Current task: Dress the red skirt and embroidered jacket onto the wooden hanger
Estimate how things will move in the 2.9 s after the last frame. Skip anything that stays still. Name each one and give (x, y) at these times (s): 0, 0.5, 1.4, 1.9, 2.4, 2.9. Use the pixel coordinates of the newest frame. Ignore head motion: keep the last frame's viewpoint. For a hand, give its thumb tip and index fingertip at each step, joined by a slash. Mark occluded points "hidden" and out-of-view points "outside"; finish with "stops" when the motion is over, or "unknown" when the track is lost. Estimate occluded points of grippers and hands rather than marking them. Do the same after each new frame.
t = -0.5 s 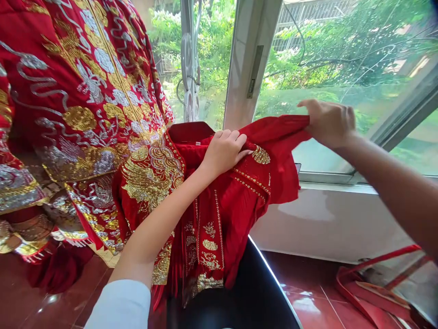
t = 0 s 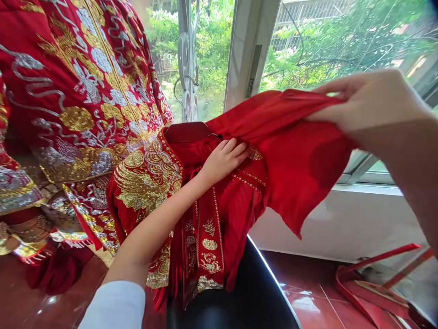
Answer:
red jacket with gold embroidery: (171, 178) (193, 199) (202, 196) (199, 195) (198, 194) (198, 205)
left hand: (239, 156)/(248, 150) (192, 161)/(196, 162) (139, 154)/(130, 164) (177, 206)/(160, 197) (166, 221)/(167, 223) unknown
right hand: (296, 115)/(301, 101) (227, 160)/(225, 153) (249, 155)/(243, 158) (205, 209)/(211, 196) (210, 199)/(217, 180) (190, 216)/(190, 186)

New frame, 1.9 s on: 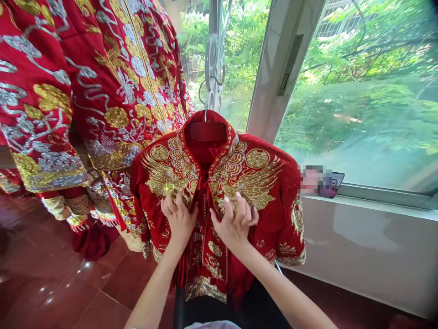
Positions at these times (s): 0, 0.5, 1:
red jacket with gold embroidery: (216, 194) (214, 193) (213, 203)
left hand: (193, 202)/(178, 191) (182, 215)/(182, 217) unknown
right hand: (221, 209)/(227, 197) (227, 199)/(236, 181) (204, 213)/(206, 183)

